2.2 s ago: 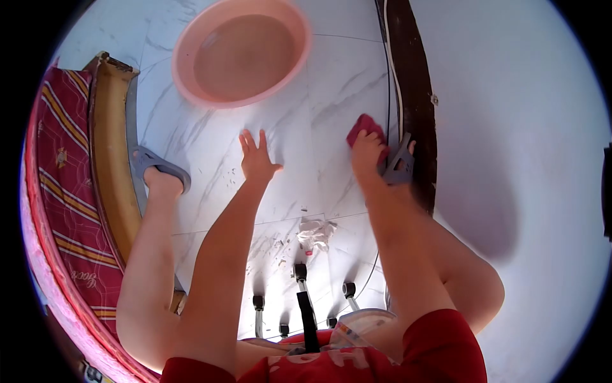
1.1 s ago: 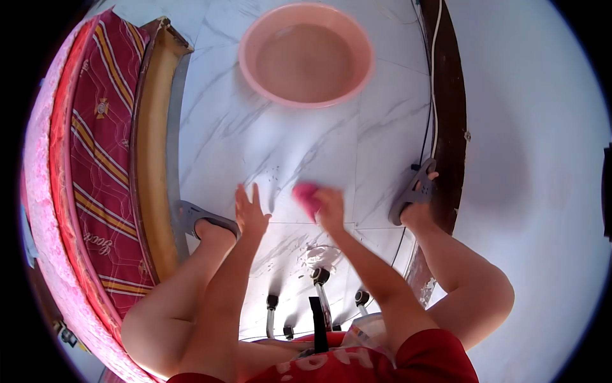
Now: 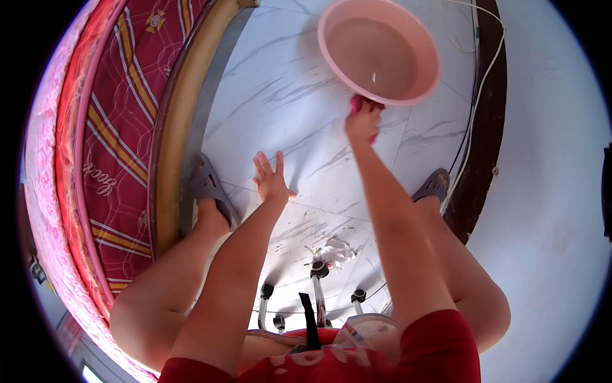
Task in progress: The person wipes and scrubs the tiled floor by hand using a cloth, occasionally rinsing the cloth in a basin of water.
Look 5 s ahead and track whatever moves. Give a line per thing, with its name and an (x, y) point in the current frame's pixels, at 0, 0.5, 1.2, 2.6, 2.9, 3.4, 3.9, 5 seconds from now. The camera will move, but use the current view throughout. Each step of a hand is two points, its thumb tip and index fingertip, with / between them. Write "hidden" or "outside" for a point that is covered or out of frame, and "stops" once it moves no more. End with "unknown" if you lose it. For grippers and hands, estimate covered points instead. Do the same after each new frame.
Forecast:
pink cleaning cloth: (365, 111) (313, 185) (302, 206) (281, 75) (227, 89) (274, 169) (250, 132) (216, 150)
left hand: (293, 198)/(278, 153) (255, 194)/(237, 157) (257, 198)/(237, 160) (258, 197)/(238, 162) (243, 183)/(238, 161) (264, 203)/(258, 193) (258, 149)/(247, 140) (225, 146)/(208, 139)
right hand: (358, 116)/(363, 104) (326, 177)/(317, 179) (310, 200)/(308, 204) (291, 83)/(286, 71) (230, 97)/(222, 96) (282, 157)/(272, 158) (288, 123)/(287, 105) (289, 131)/(289, 111)

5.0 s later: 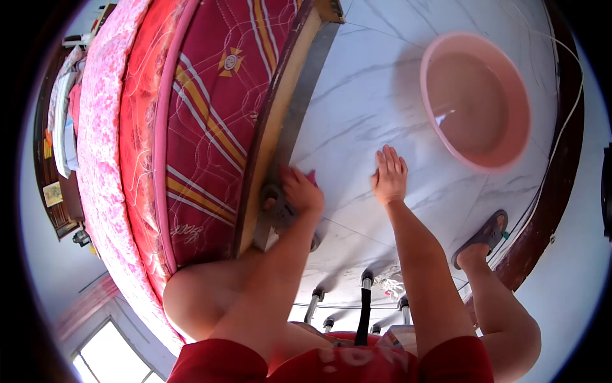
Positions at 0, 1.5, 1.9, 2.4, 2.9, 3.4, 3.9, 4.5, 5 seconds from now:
pink cleaning cloth: (301, 180) (360, 225) (406, 147) (364, 180) (349, 198) (411, 140) (429, 199) (449, 194) (382, 173)
left hand: (311, 177)/(294, 168) (327, 216)/(318, 174) (312, 195)/(319, 174) (316, 198)/(318, 175) (319, 193)/(309, 172) (329, 204)/(323, 171) stops
right hand: (378, 173)/(380, 153) (360, 249)/(353, 238) (400, 159)/(397, 138) (371, 191)/(365, 178) (343, 212)/(332, 203) (411, 160)/(407, 140) (436, 208)/(432, 195) (447, 206)/(455, 193) (376, 184)/(372, 169)

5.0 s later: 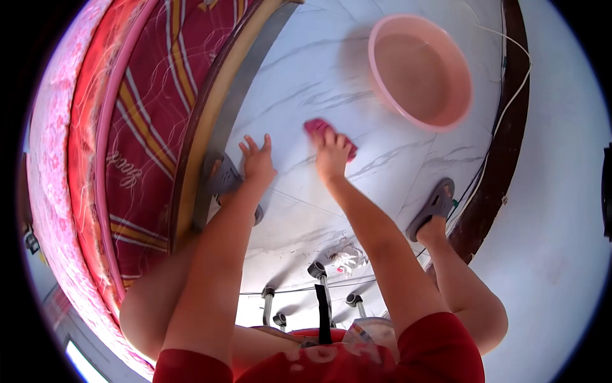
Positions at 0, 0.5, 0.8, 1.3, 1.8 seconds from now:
pink cleaning cloth: (327, 136) (372, 160) (331, 206) (424, 170) (397, 197)
left hand: (272, 173)/(267, 136) (273, 173)/(268, 136) (274, 174)/(266, 134) (273, 173)/(269, 154) (310, 222)/(301, 197)
right hand: (321, 147)/(318, 131) (383, 170)/(375, 154) (330, 216)/(321, 204) (418, 186)/(424, 172) (404, 207)/(404, 195)

